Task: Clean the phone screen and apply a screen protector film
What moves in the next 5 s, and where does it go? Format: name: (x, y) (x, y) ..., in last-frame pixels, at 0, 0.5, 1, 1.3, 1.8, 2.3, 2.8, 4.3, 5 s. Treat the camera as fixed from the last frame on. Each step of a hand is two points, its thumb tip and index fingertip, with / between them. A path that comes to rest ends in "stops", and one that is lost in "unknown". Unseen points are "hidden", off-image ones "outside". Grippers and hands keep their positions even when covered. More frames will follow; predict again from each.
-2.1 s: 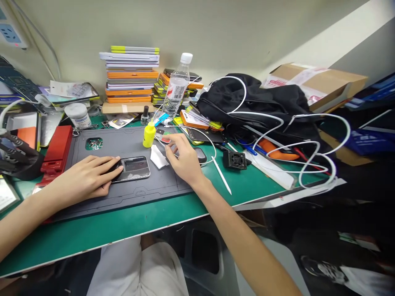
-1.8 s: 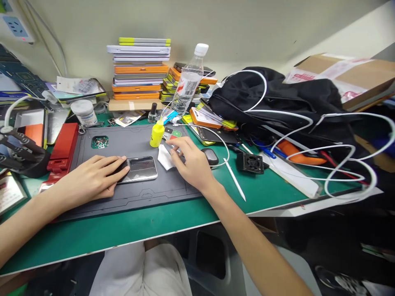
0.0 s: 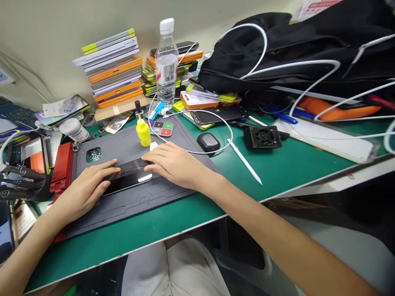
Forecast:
clear screen protector: (128, 173) (109, 161) (91, 151) (80, 145) (83, 152) (81, 152) (85, 148) (77, 146) (78, 146)
white cleaning wipe: (154, 146) (154, 146) (154, 146) (154, 146) (154, 146) (154, 146) (154, 146) (158, 159) (142, 166)
yellow squeeze bottle: (143, 132) (143, 132) (158, 139) (138, 166) (127, 186) (151, 180) (176, 167) (134, 145) (134, 145)
right hand: (142, 169)/(142, 164) (136, 140)/(140, 120) (149, 152)/(158, 134) (142, 174)/(138, 162) (130, 192)/(128, 179) (158, 181)/(155, 170) (182, 170)/(178, 156) (161, 165)/(159, 166) (140, 192)/(136, 170)

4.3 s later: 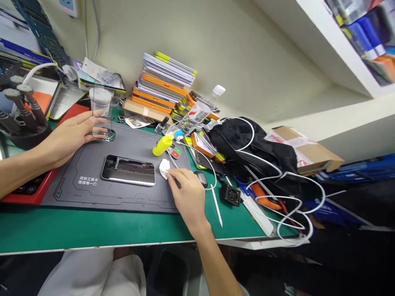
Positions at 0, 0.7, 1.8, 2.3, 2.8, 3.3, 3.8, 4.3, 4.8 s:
clear screen protector: (102, 111) (104, 111) (101, 105) (101, 105) (103, 106) (99, 106) (99, 102) (101, 103) (106, 104)
white cleaning wipe: (164, 169) (150, 166) (133, 185) (126, 181) (113, 174) (105, 168) (118, 163) (129, 164) (143, 178)
left hand: (98, 117)/(105, 112) (97, 116)/(106, 113) (88, 102)/(99, 102) (88, 103)/(99, 100) (93, 107)/(100, 102) (95, 104)/(100, 99) (94, 105)/(100, 100) (101, 110)/(101, 100) (105, 114)/(104, 102)
right hand: (168, 174)/(163, 174) (141, 188)/(143, 167) (121, 201)/(131, 173) (106, 203)/(121, 172) (91, 199)/(108, 169) (78, 194)/(102, 162) (97, 187)/(115, 160) (113, 185)/(126, 161) (133, 194)/(140, 170)

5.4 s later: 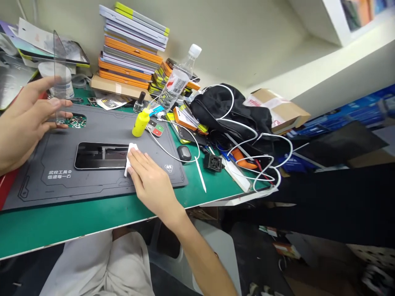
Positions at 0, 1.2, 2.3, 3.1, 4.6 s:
clear screen protector: (60, 81) (110, 154) (111, 157) stops
white cleaning wipe: (130, 158) hidden (174, 149) stops
left hand: (64, 104)/(63, 80) (95, 167)/(112, 154) (95, 170)/(114, 157) (96, 171)/(114, 158) (93, 168)/(115, 157)
right hand: (129, 171)/(125, 156) (137, 148)/(129, 138) (129, 171)/(129, 148) (132, 173)/(128, 150) (134, 172)/(132, 148)

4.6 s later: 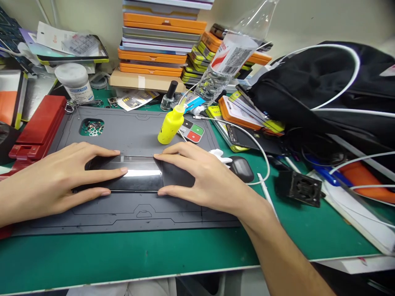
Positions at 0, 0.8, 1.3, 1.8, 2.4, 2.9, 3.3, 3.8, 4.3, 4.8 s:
left hand: (103, 186)/(129, 172) (104, 187)/(129, 173) (106, 187)/(128, 174) (107, 191)/(126, 169) (98, 195)/(118, 158) (101, 196)/(112, 146) (101, 196)/(114, 146) (100, 189)/(111, 148) (99, 192)/(111, 158) (98, 186)/(106, 157)

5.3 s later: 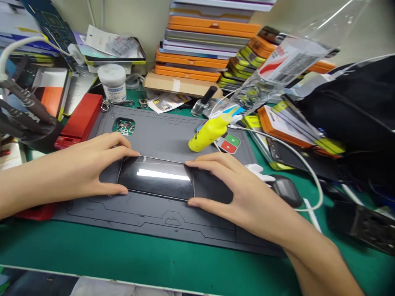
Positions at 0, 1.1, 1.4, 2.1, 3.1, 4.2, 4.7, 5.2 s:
left hand: (131, 190)/(138, 156) (129, 191)/(136, 160) (130, 189)/(135, 161) (132, 190)/(137, 158) (135, 187)/(140, 151) (139, 162)/(147, 151) (137, 170)/(148, 153) (126, 197)/(151, 151)
right hand: (186, 195)/(184, 166) (186, 194)/(184, 168) (186, 194)/(184, 167) (187, 196)/(184, 165) (189, 189)/(191, 161) (188, 190)/(190, 158) stops

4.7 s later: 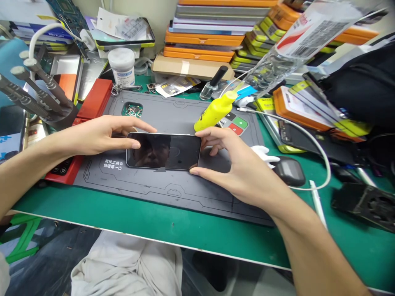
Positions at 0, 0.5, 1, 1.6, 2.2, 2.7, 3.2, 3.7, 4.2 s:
black smartphone: (164, 152) (162, 152) (156, 157) stops
clear screen protector: (164, 152) (162, 152) (156, 157) stops
left hand: (144, 146)/(154, 133) (134, 169)/(156, 132) (133, 105)/(144, 120) (140, 124)/(147, 132) (139, 131)/(147, 136) (142, 131)/(146, 135) stops
right hand: (190, 166)/(192, 137) (190, 166)/(191, 136) (192, 157)/(183, 148) (158, 172)/(151, 155) (185, 149)/(172, 160) (198, 149)/(188, 165) (196, 150)/(192, 167) (198, 152)/(197, 171) (186, 154)/(181, 146)

